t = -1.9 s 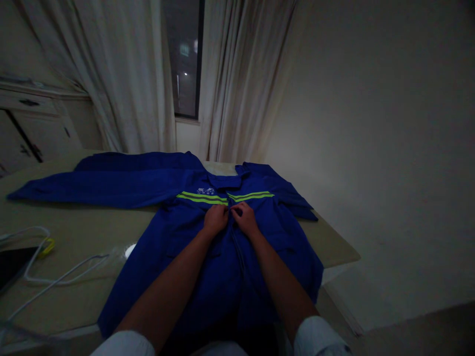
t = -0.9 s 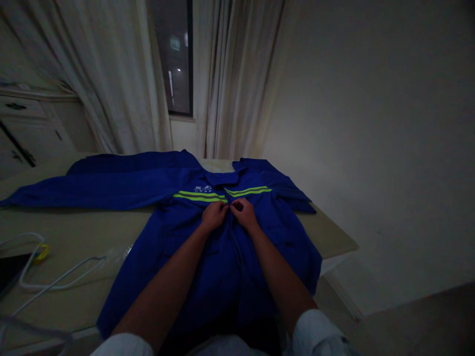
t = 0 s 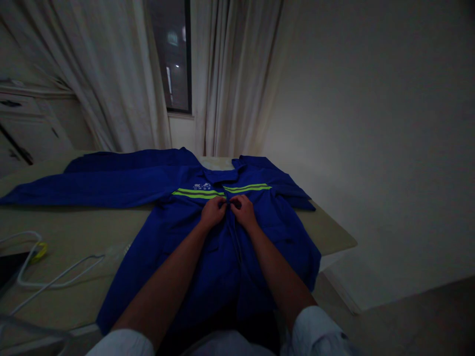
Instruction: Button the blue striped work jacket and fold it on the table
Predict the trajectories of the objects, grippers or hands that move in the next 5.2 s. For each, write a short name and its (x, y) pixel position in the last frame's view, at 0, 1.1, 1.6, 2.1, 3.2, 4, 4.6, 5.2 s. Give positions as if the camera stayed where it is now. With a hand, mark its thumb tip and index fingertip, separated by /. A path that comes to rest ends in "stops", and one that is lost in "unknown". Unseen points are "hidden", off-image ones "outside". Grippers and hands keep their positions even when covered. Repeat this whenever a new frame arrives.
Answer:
left hand: (225, 205)/(226, 202) (224, 200)/(226, 204) (226, 199)/(226, 205) (229, 198)/(227, 200) (224, 220)/(231, 219) (228, 236)/(233, 237) (232, 232)/(235, 231) (233, 229)/(236, 229)
right hand: (232, 205)/(229, 201) (228, 204)/(226, 204) (227, 204)/(226, 207) (227, 207)/(225, 205) (241, 221)/(238, 222) (238, 235)/(239, 230) (239, 231)/(238, 232) (241, 226)/(238, 231)

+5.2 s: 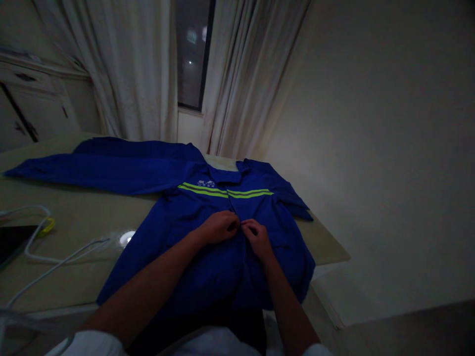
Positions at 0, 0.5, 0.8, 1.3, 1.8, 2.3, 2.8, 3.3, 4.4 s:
left hand: (234, 229)/(237, 229) (233, 227)/(239, 229) (232, 228)/(238, 227) (237, 228)/(237, 224) (237, 228)/(236, 223) (237, 226)/(233, 219) (239, 222)/(233, 218) stops
right hand: (243, 226)/(239, 231) (238, 228)/(238, 229) (239, 229)/(238, 229) (240, 228)/(238, 228) (239, 230)/(237, 230) (240, 229)/(237, 228) (236, 228)/(238, 227) (237, 228)/(234, 226) (235, 232)/(232, 232)

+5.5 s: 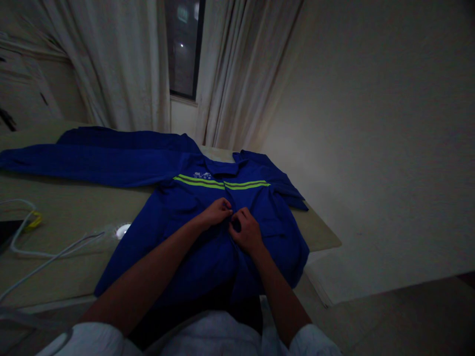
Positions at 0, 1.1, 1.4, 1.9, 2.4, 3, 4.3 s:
left hand: (234, 212)/(230, 208) (229, 261)/(233, 261) (230, 254)/(231, 257) (230, 259)/(232, 259) (231, 253)/(232, 257) (236, 251)/(237, 255) (236, 250)/(234, 247)
right hand: (231, 223)/(231, 221) (243, 259)/(237, 254) (249, 261)/(243, 257) (242, 264)/(239, 259) (242, 257)/(236, 256) (242, 256)/(240, 255) (242, 255)/(241, 254)

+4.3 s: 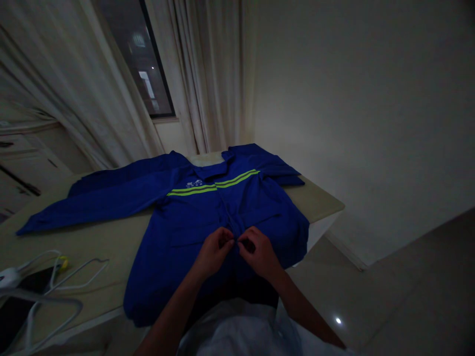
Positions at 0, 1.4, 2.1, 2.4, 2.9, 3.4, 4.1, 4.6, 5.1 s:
left hand: (234, 241)/(233, 239) (233, 237)/(230, 231) (233, 236)/(228, 228) (205, 240)/(205, 234) (181, 308)/(178, 273) (201, 242)/(203, 226) (233, 210)/(232, 199) (209, 190)/(208, 187) (184, 190)/(191, 184)
right hand: (241, 244)/(239, 244) (238, 246)/(234, 241) (235, 245)/(232, 240) (242, 240)/(244, 237) (295, 220)/(303, 211) (239, 241)/(243, 222) unknown

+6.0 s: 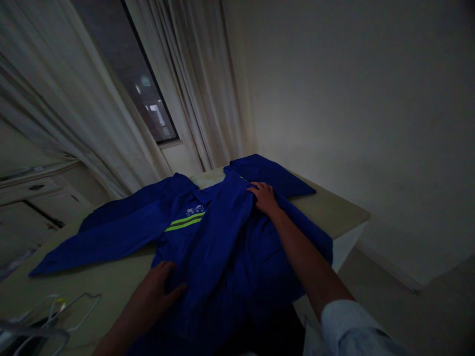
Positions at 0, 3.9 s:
left hand: (181, 279)/(177, 271) (182, 208)/(174, 212)
right hand: (256, 199)/(247, 191) (246, 173)/(244, 169)

